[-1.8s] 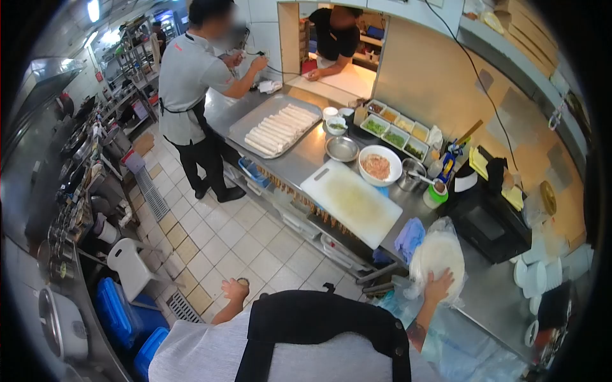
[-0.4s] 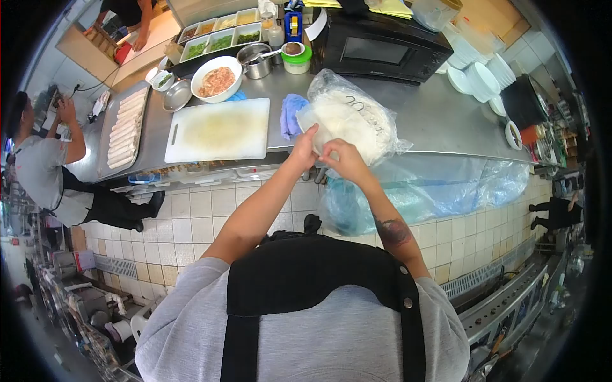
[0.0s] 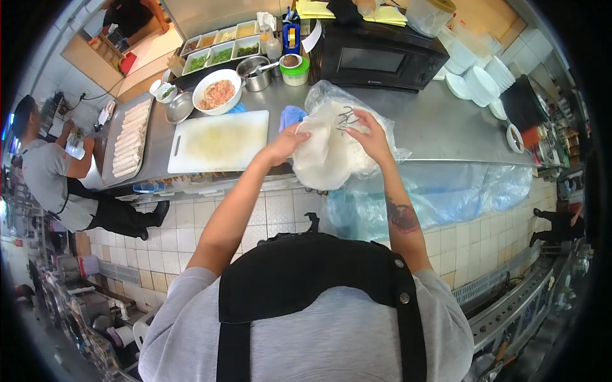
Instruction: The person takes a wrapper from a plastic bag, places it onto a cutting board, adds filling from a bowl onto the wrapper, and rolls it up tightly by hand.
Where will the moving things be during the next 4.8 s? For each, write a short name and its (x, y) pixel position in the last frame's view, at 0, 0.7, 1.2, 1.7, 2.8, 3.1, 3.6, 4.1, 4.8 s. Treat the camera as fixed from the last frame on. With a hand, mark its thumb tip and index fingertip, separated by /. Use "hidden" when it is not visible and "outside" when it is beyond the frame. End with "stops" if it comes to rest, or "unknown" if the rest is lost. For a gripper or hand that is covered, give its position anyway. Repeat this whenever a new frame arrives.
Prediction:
thin round translucent wrapper: (322, 153) (338, 155) (324, 149) (319, 152) (222, 187) (187, 224) (161, 258) hidden hidden
thin round white wrapper: (324, 150) (339, 151) (328, 144) (331, 139) (355, 136) (353, 138) (330, 120) stops
left hand: (310, 134)/(315, 126) (340, 138)/(338, 134) (339, 143)/(341, 148) (295, 140)/(297, 141) (196, 171)/(202, 170) (173, 200)/(175, 203) (138, 254)/(142, 256) (168, 350)/(170, 349) (227, 378)/(230, 377)
right hand: (348, 128)/(354, 112) (366, 131)/(361, 129) (348, 138)/(345, 131) (353, 130)/(348, 125) (392, 126)/(404, 125) (385, 128)/(403, 115) (155, 205)/(131, 195) (140, 366)/outside outside

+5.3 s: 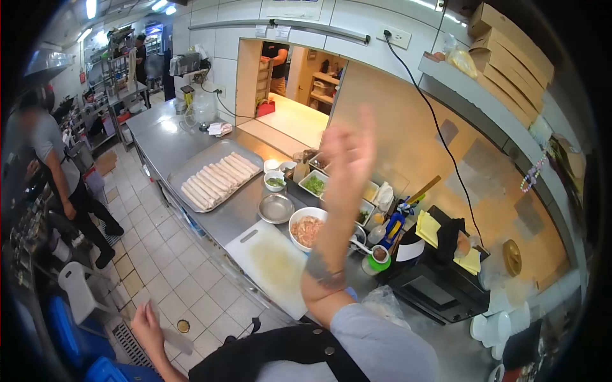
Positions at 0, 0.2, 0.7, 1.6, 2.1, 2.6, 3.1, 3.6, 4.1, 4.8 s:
thin round translucent wrapper: (174, 339) (184, 302) (159, 286) (255, 266) (273, 243) (269, 257) (272, 263) (271, 264) (269, 260) (269, 260)
left hand: (146, 305)/(148, 310) (162, 277)/(163, 277) (170, 265)/(171, 261) (244, 233)/(252, 237) (257, 215)/(261, 222) (258, 289)/(269, 285) (249, 260)/(258, 253) (253, 261)/(271, 252) (248, 260)/(254, 251) (248, 260)/(255, 251)
right hand: (330, 132)/(364, 110) (362, 119)/(405, 107) (350, 139)/(379, 128) (285, 273)/(287, 265) (301, 258)/(303, 250) (305, 279)/(308, 280) (304, 281)/(306, 283) (294, 287)/(304, 280) (261, 229)/(266, 219) (264, 251)/(281, 239)

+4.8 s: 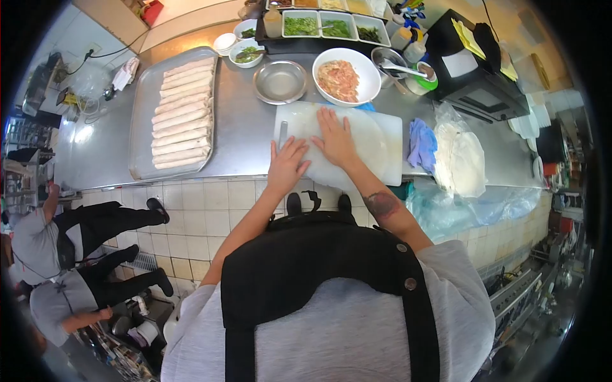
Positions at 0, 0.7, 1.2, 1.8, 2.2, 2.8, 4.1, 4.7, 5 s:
portion of pink minced meat filling: hidden hidden hidden hidden hidden (341, 87) (341, 151) (342, 161) (348, 164)
left hand: (308, 164)/(307, 148) (306, 170)/(304, 149) (308, 172)/(294, 136) (307, 172)/(295, 135) (306, 175)/(309, 151) (306, 174)/(305, 151) (322, 186)/(331, 177) (330, 189)/(332, 179) (341, 171)/(346, 148)
right hand: (313, 138)/(321, 112) (312, 122)/(314, 109) (318, 169)/(305, 150) (330, 141)/(348, 116) (362, 136)/(373, 133) (334, 107)/(341, 97) (350, 172)/(345, 153) (344, 173)/(346, 160) (349, 174)/(354, 153)

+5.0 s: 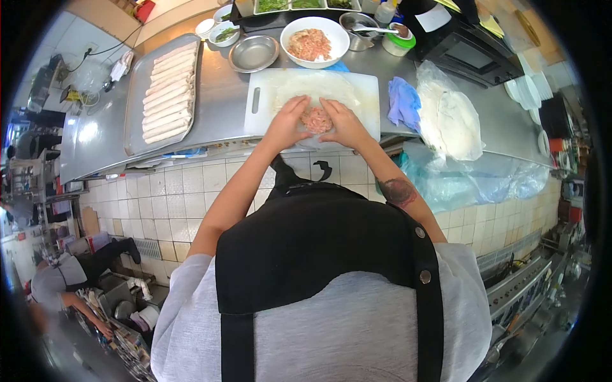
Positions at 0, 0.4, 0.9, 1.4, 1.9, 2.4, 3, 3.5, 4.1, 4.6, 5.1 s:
left hand: (310, 127)/(311, 102) (314, 123)/(314, 116) (306, 129)/(308, 116) (317, 127)/(319, 114) (309, 123)/(310, 115) (309, 125)/(309, 117) (298, 126)/(300, 118) (303, 127)/(306, 116) (292, 113)/(295, 108) (292, 124)/(295, 117) (297, 126)/(299, 115)
right hand: (320, 130)/(323, 109) (321, 125)/(321, 113) (326, 123)/(325, 114) (329, 127)/(327, 110) (327, 121)/(322, 113) (319, 121)/(320, 113) (321, 128)/(320, 115) (313, 124)/(316, 120) (300, 131)/(301, 115) (300, 129)/(301, 118) (313, 127)/(313, 115)

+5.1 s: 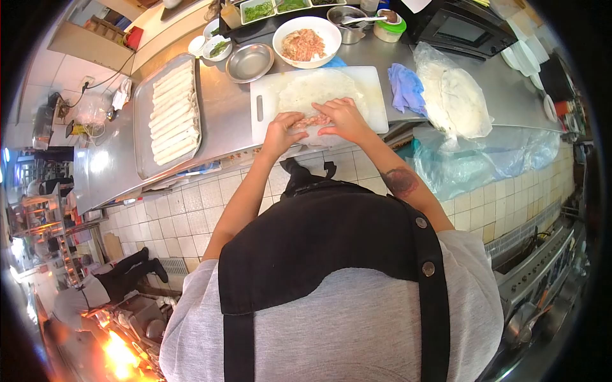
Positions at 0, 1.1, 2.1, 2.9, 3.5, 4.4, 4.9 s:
portion of pink minced meat filling: (316, 120) (333, 117) (335, 117) (335, 118) (329, 119) (333, 117) (326, 119)
left hand: (303, 127)/(303, 116) (338, 120)/(336, 116) (349, 118)/(351, 108) (350, 122)/(350, 115) (350, 119)/(350, 112) (331, 124)/(331, 117) (352, 121)/(354, 113)
right hand: (320, 126)/(318, 115) (345, 121)/(343, 113) (356, 121)/(354, 107) (360, 121)/(358, 110) (362, 119)/(359, 114) (344, 94)/(343, 91) (357, 121)/(354, 104)

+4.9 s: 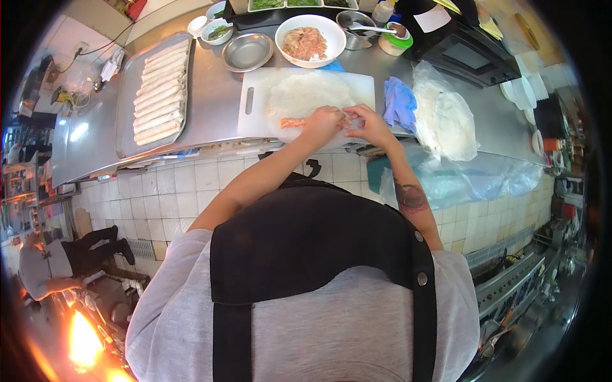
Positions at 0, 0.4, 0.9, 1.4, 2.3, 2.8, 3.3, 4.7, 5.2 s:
thin round translucent wrapper: (310, 108) (310, 108) (310, 108) (310, 108) (310, 108) (310, 108) (310, 108) (310, 98) (306, 96)
left hand: (342, 127)/(344, 120) (299, 128)/(301, 120) (283, 129)/(287, 117) (293, 125)/(295, 114) (309, 129)/(307, 116) (294, 128)/(298, 120) (278, 129)/(278, 123) (297, 126)/(305, 116) (308, 123)/(312, 106)
right hand: (347, 129)/(346, 112) (343, 131)/(341, 117) (341, 128)/(341, 116) (290, 132)/(296, 123) (325, 125)/(328, 119) (343, 129)/(343, 116) (350, 124)/(348, 118) (335, 92)/(335, 90) (320, 113)/(317, 104)

